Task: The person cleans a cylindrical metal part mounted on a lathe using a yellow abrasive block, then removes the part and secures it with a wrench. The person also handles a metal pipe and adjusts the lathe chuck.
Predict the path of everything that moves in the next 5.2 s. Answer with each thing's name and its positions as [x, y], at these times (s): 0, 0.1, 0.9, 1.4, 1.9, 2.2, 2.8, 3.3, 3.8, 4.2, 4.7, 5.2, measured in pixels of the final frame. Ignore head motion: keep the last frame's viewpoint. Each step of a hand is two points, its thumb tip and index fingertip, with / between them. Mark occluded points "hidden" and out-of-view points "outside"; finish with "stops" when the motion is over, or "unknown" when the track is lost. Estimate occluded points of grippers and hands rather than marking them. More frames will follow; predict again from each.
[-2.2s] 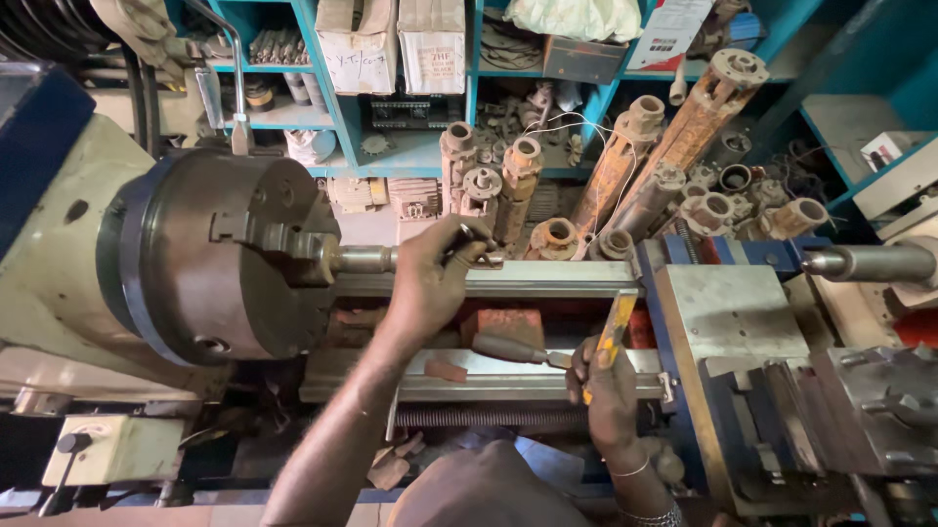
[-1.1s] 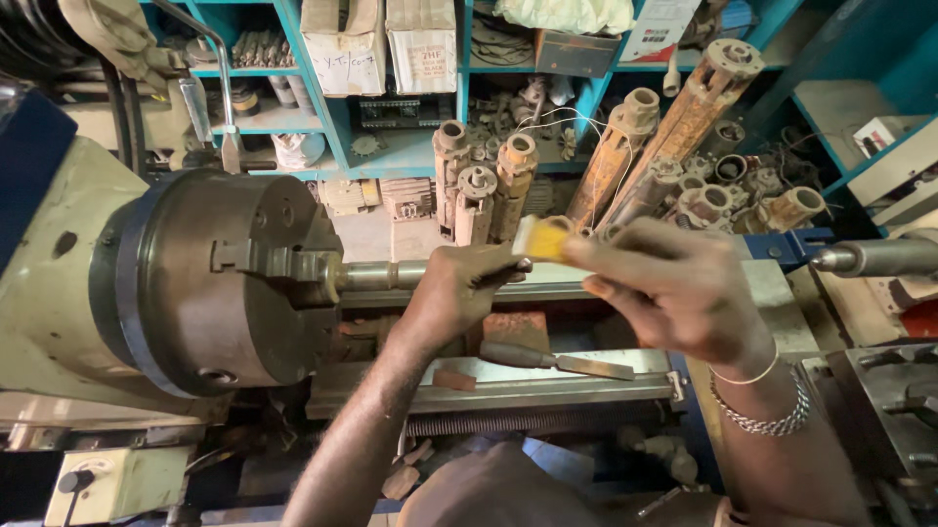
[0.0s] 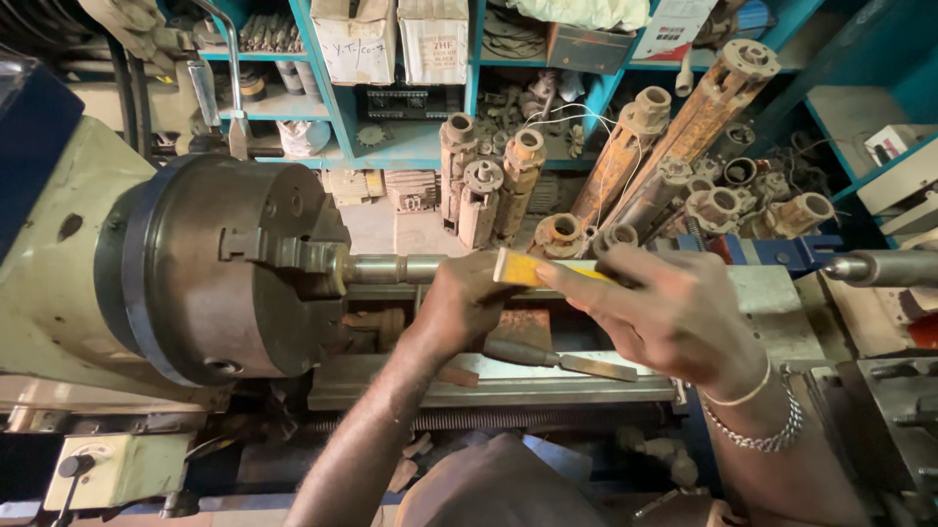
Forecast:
yellow flat metal striking tool: [554, 274] [575, 295] [535, 297] [568, 301] [537, 306] [527, 293] [529, 276] [556, 293] [544, 296] [543, 307] [612, 304] [560, 295]
left hand: [507, 295]/[530, 268] [519, 311]/[530, 270] [501, 305]/[520, 279] [483, 307]/[517, 269] [502, 308]/[513, 277] [492, 298]/[515, 276] [493, 304]/[521, 275] [499, 303]/[528, 266] [519, 310]/[536, 288] [522, 316]/[534, 279] [522, 309]/[543, 273] [534, 312]/[544, 286]
right hand: [583, 298]/[551, 266] [582, 315]/[578, 294] [574, 319]/[532, 295] [567, 322]/[566, 303] [579, 321]/[524, 295] [559, 317]/[521, 282] [554, 303]/[523, 274] [566, 294]/[533, 277] [583, 301]/[538, 293] [584, 315]/[539, 297] [613, 318]/[622, 309] [614, 301]/[559, 288]

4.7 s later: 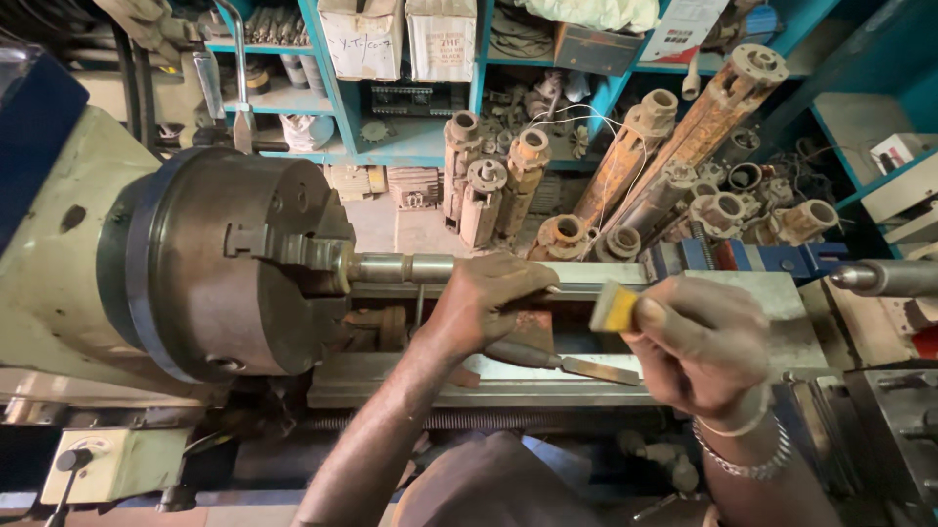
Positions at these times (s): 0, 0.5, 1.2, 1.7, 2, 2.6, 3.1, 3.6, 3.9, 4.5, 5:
yellow flat metal striking tool: [627, 310] [568, 298] [585, 291] [630, 281] [665, 300] [647, 312] [567, 288] [659, 288] [628, 270] [570, 295] [621, 279]
left hand: [528, 310]/[550, 275] [540, 314]/[551, 288] [541, 317]/[550, 272] [527, 310]/[558, 271] [531, 308]/[558, 272] [520, 305]/[550, 266] [519, 303]/[552, 272] [513, 296]/[542, 265] [509, 293]/[540, 266] [505, 302]/[532, 268] [497, 299]/[528, 270]
right hand: [626, 323]/[640, 316] [622, 305]/[568, 291] [620, 286]/[576, 275] [629, 294]/[637, 276] [657, 311]/[704, 290] [636, 311]/[652, 297] [613, 301]/[575, 285] [631, 284]/[630, 276] [626, 286]/[619, 269] [600, 290]/[567, 276] [620, 297]/[635, 265]

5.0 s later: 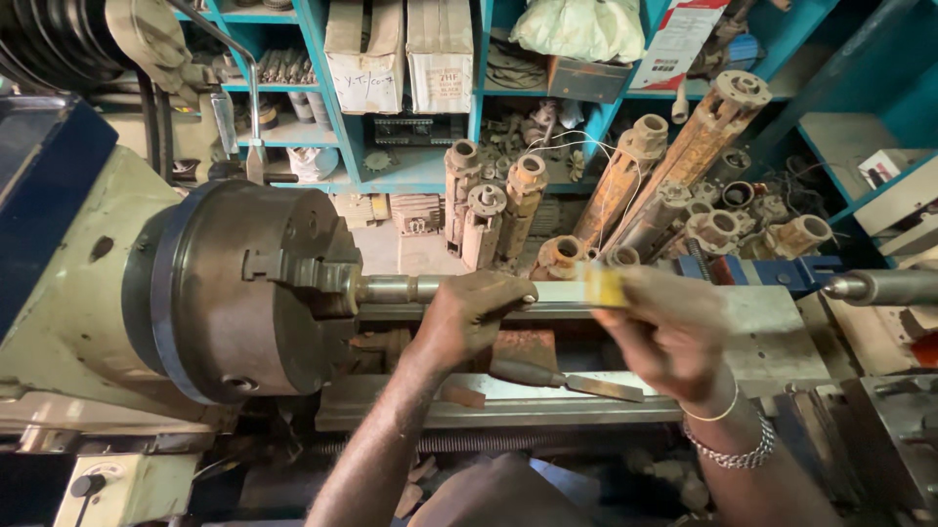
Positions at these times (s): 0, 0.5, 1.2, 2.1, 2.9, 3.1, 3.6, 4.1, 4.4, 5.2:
yellow flat metal striking tool: [610, 288] [570, 294] [607, 254] [555, 278] [632, 227] [598, 243] [623, 229] [592, 266] [590, 269] [666, 224]
thin metal chisel: [520, 299] [522, 296] [523, 292] hidden [525, 271] [525, 268] [533, 270] hidden hidden [543, 271]
left hand: [498, 315]/[527, 286] [505, 312]/[537, 272] [509, 304]/[540, 277] [523, 298]/[542, 268] [522, 282]/[543, 251] [526, 276]/[550, 249] [534, 283]/[555, 246] [530, 278]/[556, 259] [542, 280]/[562, 257] [540, 279]/[562, 249]
right hand: [611, 306]/[622, 274] [586, 304]/[567, 283] [610, 273]/[593, 252] [597, 276]/[561, 257] [628, 245]/[649, 206] [605, 262]/[584, 246] [626, 249]/[631, 206] [610, 290]/[584, 263] [605, 292]/[577, 252] [651, 251]/[670, 203]

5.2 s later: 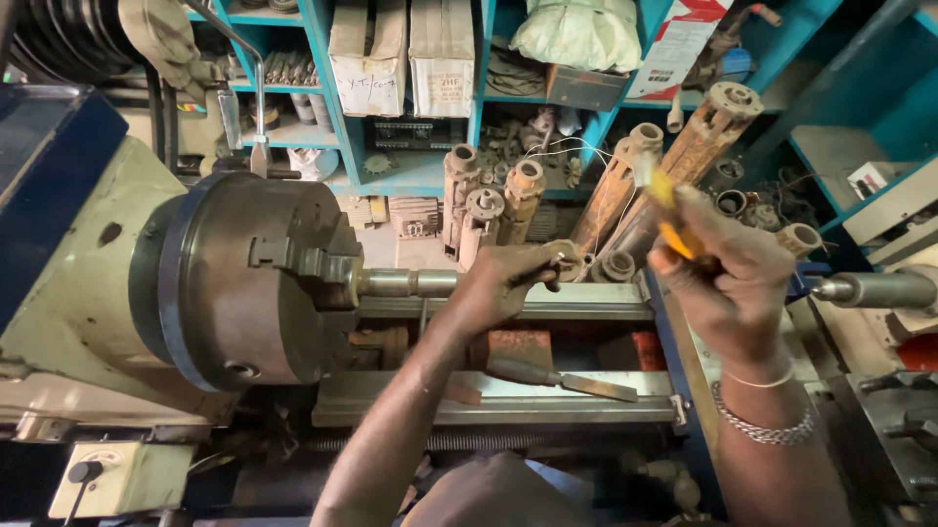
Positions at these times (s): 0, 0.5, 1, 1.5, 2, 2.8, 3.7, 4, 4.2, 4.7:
yellow flat metal striking tool: [668, 215] [585, 263] [674, 225] [586, 265] [633, 230] [572, 248] [587, 230] [609, 217] [571, 260] [588, 260]
thin metal chisel: [545, 265] [549, 264] [552, 263] [547, 258] [541, 253] hidden [529, 258] [518, 262] [514, 270] [524, 271]
left hand: [542, 274]/[564, 244] [558, 276]/[577, 259] [553, 274]/[580, 250] [558, 273]/[573, 258] [539, 261]/[568, 250] [527, 251]/[551, 267] [555, 287]/[518, 284] [550, 285]/[519, 289] [551, 286]/[522, 293] [556, 303]/[560, 277]
right hand: [653, 243]/[672, 194] [603, 295]/[580, 254] [652, 258]/[678, 205] [603, 297]/[581, 255] [623, 256]/[637, 198] [592, 280]/[569, 246] [598, 264]/[580, 230] [610, 254]/[625, 206] [585, 288]/[557, 246] [601, 286]/[587, 258]

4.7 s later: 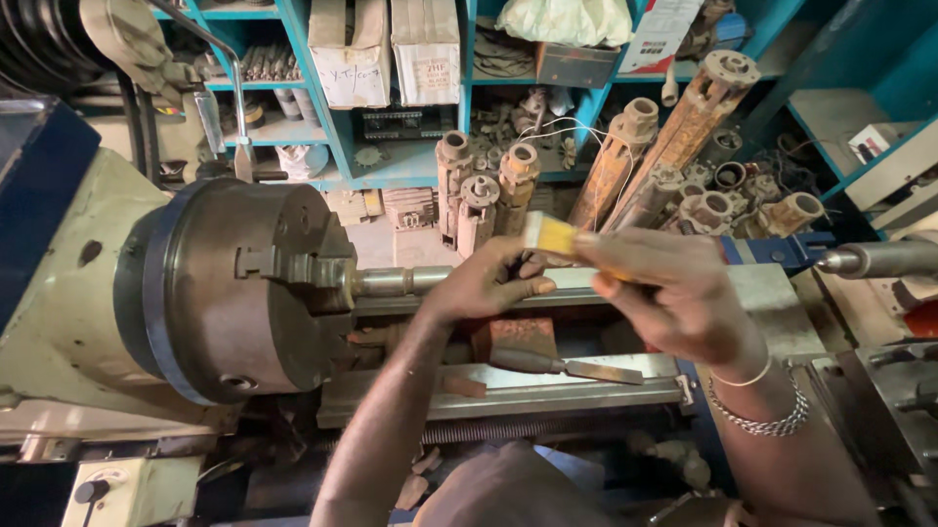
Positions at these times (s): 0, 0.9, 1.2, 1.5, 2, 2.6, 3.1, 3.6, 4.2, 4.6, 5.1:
yellow flat metal striking tool: [582, 249] [644, 232] [658, 230] [626, 251] [614, 244] [645, 215] [541, 256] [587, 229] [547, 284] [616, 310] [695, 381]
thin metal chisel: [518, 260] [537, 261] [542, 264] [549, 261] [552, 258] [528, 252] [513, 259] [498, 266] [524, 279] [544, 290] [568, 302]
left hand: [553, 291]/[555, 264] [551, 289]/[517, 274] [554, 287]/[525, 277] [563, 290]/[540, 279] [563, 289]/[541, 277] [550, 284]/[517, 271] [536, 283]/[538, 267] [537, 287]/[509, 276] [527, 290]/[555, 270] [566, 303]/[560, 269] [610, 326]/[607, 311]
right hand: [598, 275]/[581, 248] [633, 259]/[641, 210] [651, 253]/[648, 211] [640, 279]/[624, 240] [641, 270]/[635, 242] [630, 240]/[647, 185] [568, 287]/[534, 244] [564, 279]/[539, 247] [580, 303]/[557, 269] [615, 337]/[620, 296] [674, 406]/[700, 359]

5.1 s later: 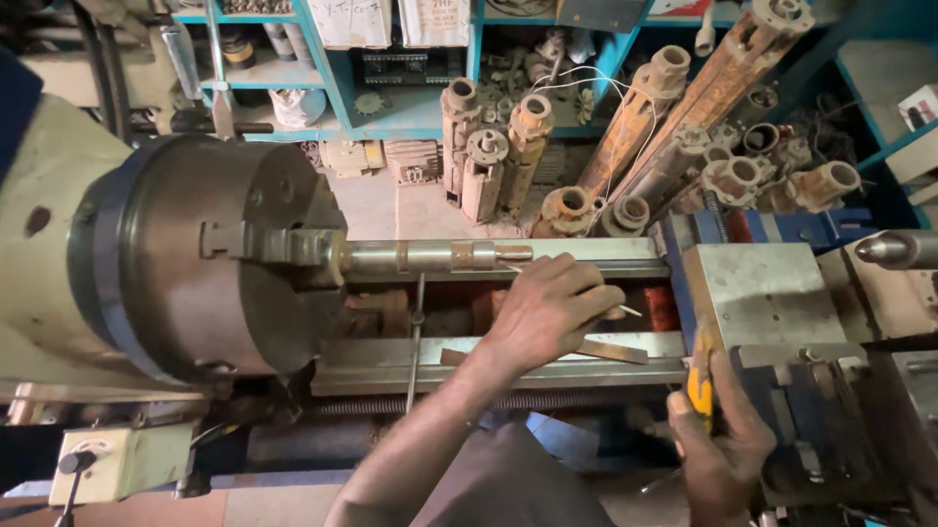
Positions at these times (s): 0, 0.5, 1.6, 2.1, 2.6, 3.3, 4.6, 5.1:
yellow flat metal striking tool: [702, 378] [657, 359] [717, 432] [604, 348] [663, 461] [663, 464] [679, 461] hidden
thin metal chisel: [572, 290] [570, 295] [556, 296] [548, 303] [548, 315] [542, 317] [550, 310] [547, 306]
left hand: [616, 320]/[614, 302] [603, 316]/[593, 302] [588, 335]/[584, 316] [578, 347]/[577, 326] [573, 358]/[570, 335] [561, 359]/[564, 335] [579, 348]/[560, 329] [578, 340]/[555, 320]
right hand: [677, 403]/[710, 355] [644, 372]/[635, 367] [690, 451]/[665, 401] [600, 366]/[604, 361] [607, 443]/[632, 439] [651, 460]/[660, 439] [671, 501]/[665, 450] [584, 383]/[593, 382]

